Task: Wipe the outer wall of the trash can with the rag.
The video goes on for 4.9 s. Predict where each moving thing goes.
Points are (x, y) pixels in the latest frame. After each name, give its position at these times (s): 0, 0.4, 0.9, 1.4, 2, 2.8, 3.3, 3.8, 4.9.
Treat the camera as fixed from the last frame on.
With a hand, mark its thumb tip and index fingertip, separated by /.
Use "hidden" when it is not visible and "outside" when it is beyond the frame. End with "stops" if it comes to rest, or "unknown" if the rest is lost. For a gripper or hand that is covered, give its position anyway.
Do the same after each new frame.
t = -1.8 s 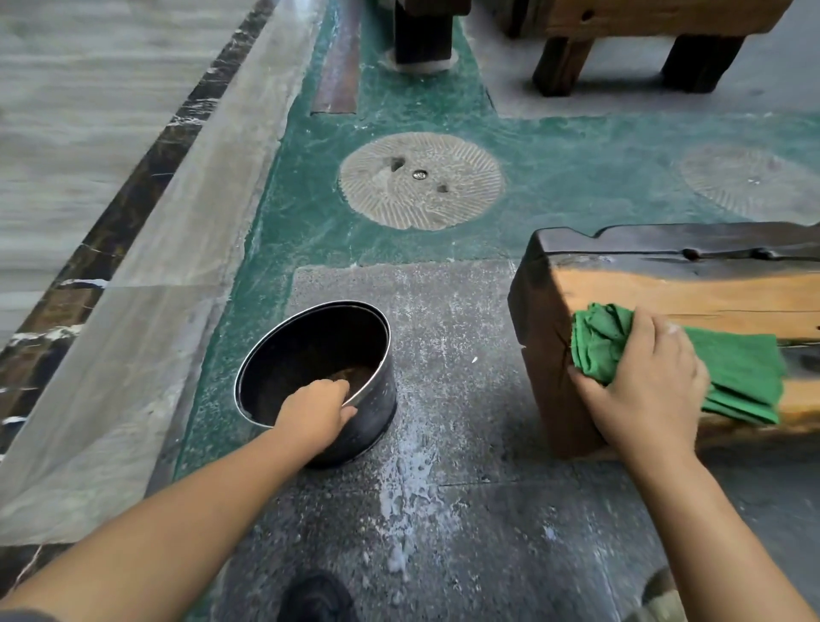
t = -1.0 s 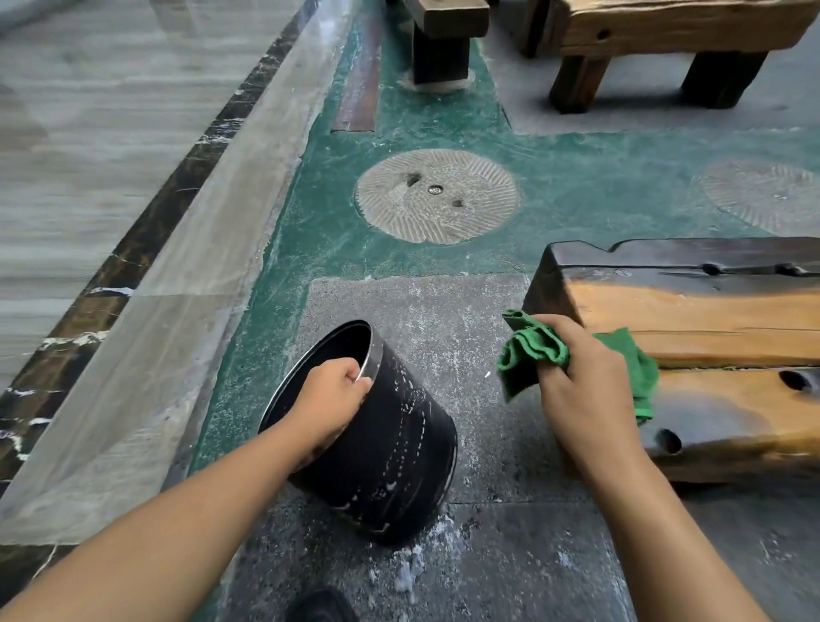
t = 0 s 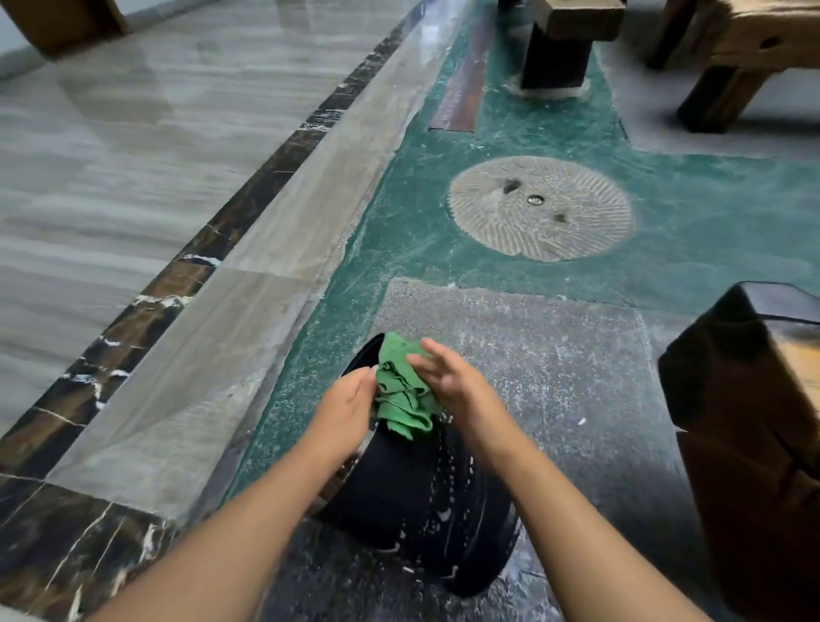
black trash can with silver rim: (416, 472) (419, 465) (420, 460) (400, 466) (404, 461) (425, 453) stops
green rag: (406, 385) (420, 389) (399, 456) (417, 409) (440, 432) (468, 434) (514, 442) (502, 499) (518, 469)
left hand: (376, 368)/(396, 389) (387, 338)/(417, 354) (410, 376)/(375, 392) (379, 380)/(345, 403) (382, 379)/(354, 401) (414, 369)/(384, 387) (422, 376)/(390, 393) (433, 359)/(411, 377) (440, 372)/(410, 389)
right hand: (433, 386)/(414, 345) (409, 337)/(430, 329) (354, 481)/(385, 425) (395, 371)/(413, 344) (425, 405)/(437, 380) (458, 391)/(458, 373) (496, 401)/(483, 416) (473, 509)/(489, 464) (503, 444)/(510, 420)

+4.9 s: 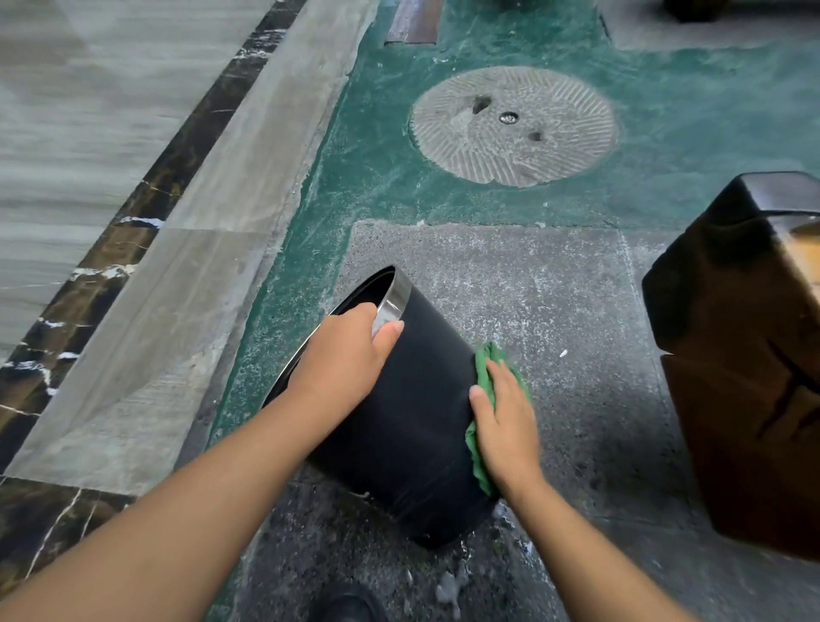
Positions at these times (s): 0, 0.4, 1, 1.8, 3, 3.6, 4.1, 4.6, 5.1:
black trash can with silver rim: (391, 408) (401, 396) (385, 411) (390, 400) (354, 492) (397, 479) (417, 421) (375, 439) (338, 430)
green rag: (492, 413) (439, 479) (455, 412) (435, 476) (477, 515) (479, 556) (454, 382) (461, 473) (406, 440)
left hand: (396, 319)/(360, 343) (390, 309)/(358, 332) (362, 314)/(336, 341) (366, 311)/(340, 337) (338, 359)/(291, 392) (440, 345)/(365, 377) (417, 323)/(373, 374) (320, 339)/(301, 378) (374, 347)/(322, 382)
right hand: (474, 388)/(483, 362) (386, 551)/(429, 463) (446, 417)/(467, 368) (424, 532)/(427, 453) (468, 469)/(473, 456) (490, 511)/(497, 485) (465, 322)/(484, 297) (456, 402)/(439, 428) (434, 380)/(425, 381)

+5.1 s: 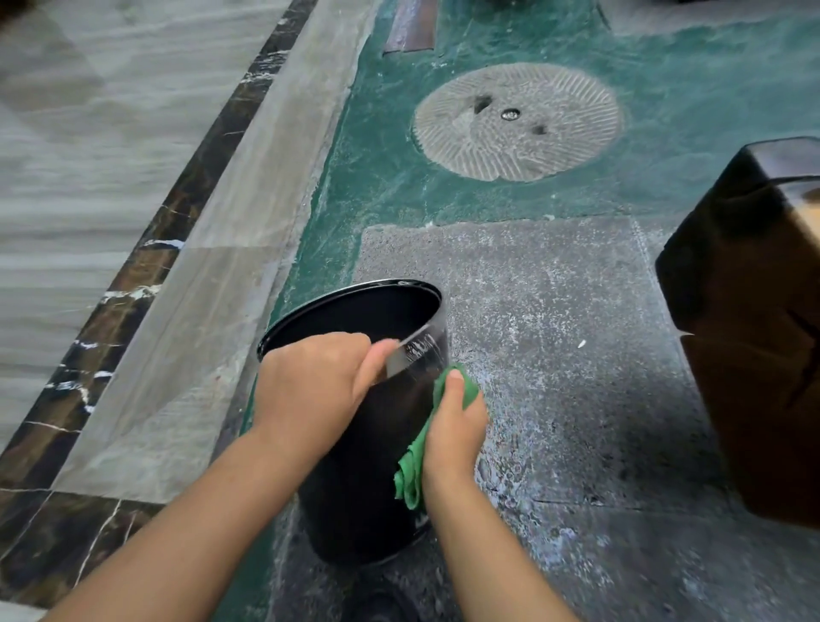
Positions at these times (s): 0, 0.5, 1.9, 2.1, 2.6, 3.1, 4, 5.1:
black trash can with silver rim: (359, 423) (349, 417) (319, 422) (306, 422) (317, 428) (324, 423) (323, 411) (317, 434)
green rag: (428, 436) (390, 338) (316, 357) (386, 403) (417, 411) (421, 480) (389, 520) (330, 410)
left hand: (389, 341)/(341, 379) (315, 324)/(277, 376) (231, 316)/(218, 378) (211, 325)/(204, 389) (229, 334)/(209, 398) (251, 314)/(238, 374) (272, 309)/(256, 372) (237, 339)/(215, 404)
right hand: (452, 375)/(444, 377) (379, 270)/(387, 279) (288, 362)/(309, 307) (370, 402)/(390, 365) (398, 377)/(392, 388) (420, 469)/(414, 462) (341, 529)/(358, 458) (271, 409)/(291, 349)

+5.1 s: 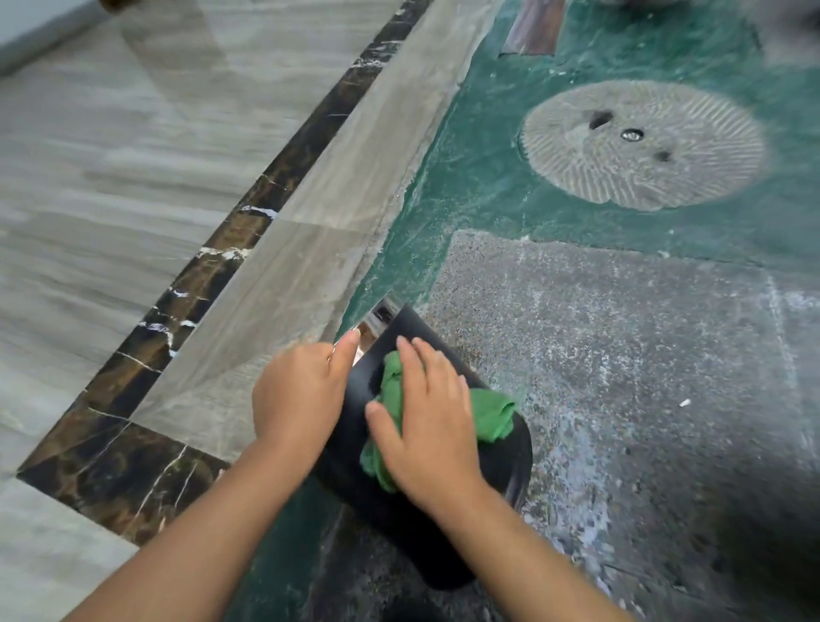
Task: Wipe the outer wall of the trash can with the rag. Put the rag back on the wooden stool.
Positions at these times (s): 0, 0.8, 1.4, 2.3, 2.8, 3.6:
black trash can with silver rim: (413, 442) (409, 469) (416, 489) (519, 363) (536, 396) (536, 396)
green rag: (429, 421) (493, 421) (515, 455) (576, 448) (694, 501) outside
left hand: (354, 329)/(322, 389) (346, 410)/(285, 436) (486, 417)/(414, 422) (595, 347)/(557, 349) (653, 386)/(625, 405) outside
right hand: (373, 407)/(397, 348) (470, 386)/(459, 410) (499, 412)/(480, 419) (603, 393)/(588, 401) (715, 488)/(714, 426) outside

